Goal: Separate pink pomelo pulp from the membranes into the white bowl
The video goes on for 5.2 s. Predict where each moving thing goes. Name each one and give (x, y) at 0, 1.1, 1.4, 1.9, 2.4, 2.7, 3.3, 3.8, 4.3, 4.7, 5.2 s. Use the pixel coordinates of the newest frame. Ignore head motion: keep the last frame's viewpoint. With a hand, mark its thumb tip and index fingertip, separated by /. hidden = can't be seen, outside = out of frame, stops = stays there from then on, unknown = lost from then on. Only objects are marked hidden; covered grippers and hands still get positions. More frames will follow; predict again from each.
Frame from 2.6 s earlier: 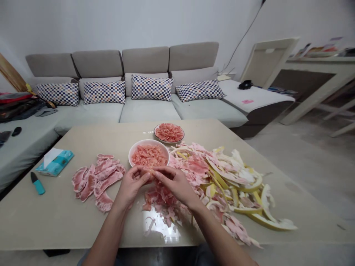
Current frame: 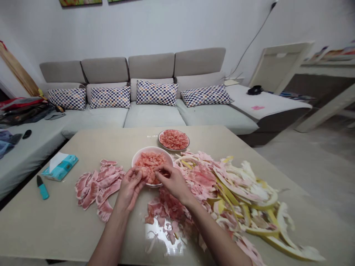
peeled pink pomelo pulp chunk: (144, 173) (139, 173) (144, 175) (147, 178) (135, 176) (138, 176) (147, 180) (148, 179) (148, 179) (150, 179) (145, 177)
left hand: (143, 173)/(140, 170) (140, 173)/(139, 173) (145, 177)/(141, 170) (147, 179)/(144, 173) (135, 176)/(134, 167) (136, 175)/(136, 167) (151, 181)/(150, 173) (148, 179)/(146, 173) (152, 181)/(149, 172) (153, 182)/(150, 177) (148, 178)/(144, 174)
right hand: (157, 173)/(153, 172) (155, 171)/(153, 175) (154, 178)/(149, 174) (156, 180)/(152, 181) (161, 194)/(155, 198) (166, 196)/(155, 190) (153, 180)/(151, 178) (158, 171)/(155, 179) (152, 177)/(150, 174) (154, 174)/(153, 179) (157, 170)/(154, 166)

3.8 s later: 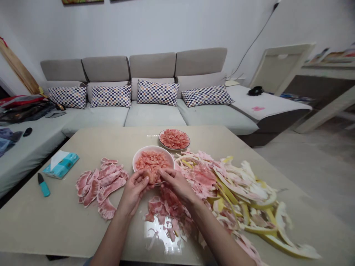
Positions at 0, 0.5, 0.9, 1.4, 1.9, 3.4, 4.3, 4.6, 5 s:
peeled pink pomelo pulp chunk: (150, 177) (150, 177) (151, 178) (146, 175) (149, 176) (150, 178) (150, 180) (151, 180) (144, 183)
left hand: (149, 177)/(147, 171) (153, 180)/(150, 171) (154, 181)/(151, 175) (149, 176)/(145, 173) (150, 178)/(147, 174) (149, 175)/(151, 176) (149, 176)/(151, 179) (148, 176)/(150, 179) (146, 175)/(146, 179)
right hand: (159, 169)/(156, 177) (154, 175)/(151, 172) (155, 173)/(155, 177) (159, 169)/(155, 164) (153, 177)/(150, 175) (155, 178)/(153, 171) (155, 178)/(154, 176) (157, 179)/(156, 176) (158, 172)/(157, 167)

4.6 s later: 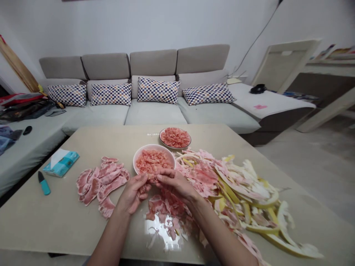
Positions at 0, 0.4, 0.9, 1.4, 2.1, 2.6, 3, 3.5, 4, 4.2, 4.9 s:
peeled pink pomelo pulp chunk: (151, 179) (145, 182) (151, 180) (155, 175) (139, 170) (144, 175) (147, 177) (152, 174) stops
left hand: (149, 175)/(151, 178) (147, 174)/(147, 178) (153, 177)/(156, 179) (155, 177)/(155, 175) (146, 165)/(143, 159) (137, 166)/(145, 164) (140, 167)/(152, 163) (155, 174)/(153, 170) (155, 174)/(154, 172) stops
right hand: (158, 178)/(157, 175) (159, 171)/(158, 166) (156, 177)/(151, 176) (160, 169)/(158, 175) (165, 167)/(161, 162) (174, 181)/(167, 169) (151, 187)/(148, 178) (156, 173)/(154, 168) (159, 170)/(156, 176) (162, 166)/(157, 170) (156, 175)/(153, 175)

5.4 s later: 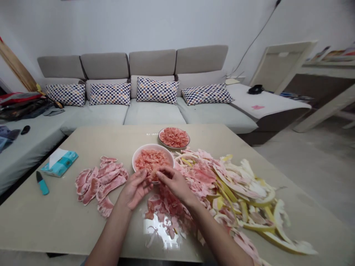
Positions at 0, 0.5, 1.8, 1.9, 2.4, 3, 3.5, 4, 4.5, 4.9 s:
pomelo segment with membrane: (154, 203) (154, 203) (154, 203) (154, 203) (154, 203) (150, 202) (147, 204) (159, 197) (160, 197) (159, 200)
left hand: (149, 171)/(148, 171) (154, 174)/(155, 171) (156, 174)/(155, 173) (156, 175)/(155, 173) (146, 169)/(145, 159) (146, 200)/(152, 201) (142, 198)/(146, 194) (163, 205)/(166, 191) (162, 197)/(162, 195) (161, 196)/(160, 197)
right hand: (157, 172)/(154, 173) (156, 176)/(153, 172) (156, 174)/(154, 176) (157, 173)/(155, 177) (166, 169)/(164, 162) (152, 215)/(150, 212) (150, 213)/(148, 213) (169, 196)/(164, 195) (166, 197)/(163, 195) (166, 197)/(161, 196)

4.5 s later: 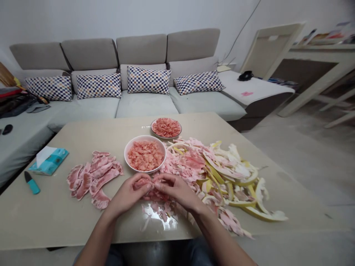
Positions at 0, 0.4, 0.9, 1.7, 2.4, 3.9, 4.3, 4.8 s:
pomelo segment with membrane: (150, 185) (150, 188) (147, 193) (150, 188) (137, 183) stops
small pink pomelo pulp piece: hidden hidden hidden (156, 181) (143, 167) (145, 154) stops
right hand: (155, 185)/(153, 184) (155, 185)/(152, 185) (157, 186)/(152, 187) (158, 182)/(155, 178) (147, 164)/(145, 162) (149, 153)/(147, 151) (149, 153)/(146, 152) (148, 156)/(144, 154)

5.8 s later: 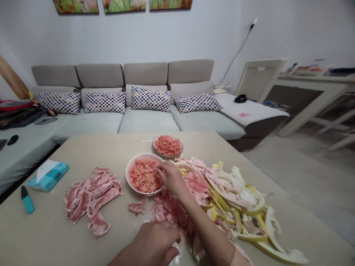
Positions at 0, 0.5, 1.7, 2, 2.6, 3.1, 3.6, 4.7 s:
pomelo segment with membrane: (138, 208) (140, 207) outside (156, 251) (158, 209) (149, 208) (152, 216) (153, 218)
left hand: (176, 252)/(183, 248) (139, 213)/(143, 202) outside/(158, 263) (152, 238)/(149, 239) (154, 214)/(153, 202) (150, 214)/(148, 204) (155, 223)/(151, 212) (150, 218)/(152, 205)
right hand: (159, 168)/(154, 167) (164, 185)/(157, 181) (152, 227)/(149, 223) outside/(149, 233) (162, 204)/(159, 204) (156, 210)/(152, 210) (159, 219)/(156, 221) (159, 218)/(163, 226)

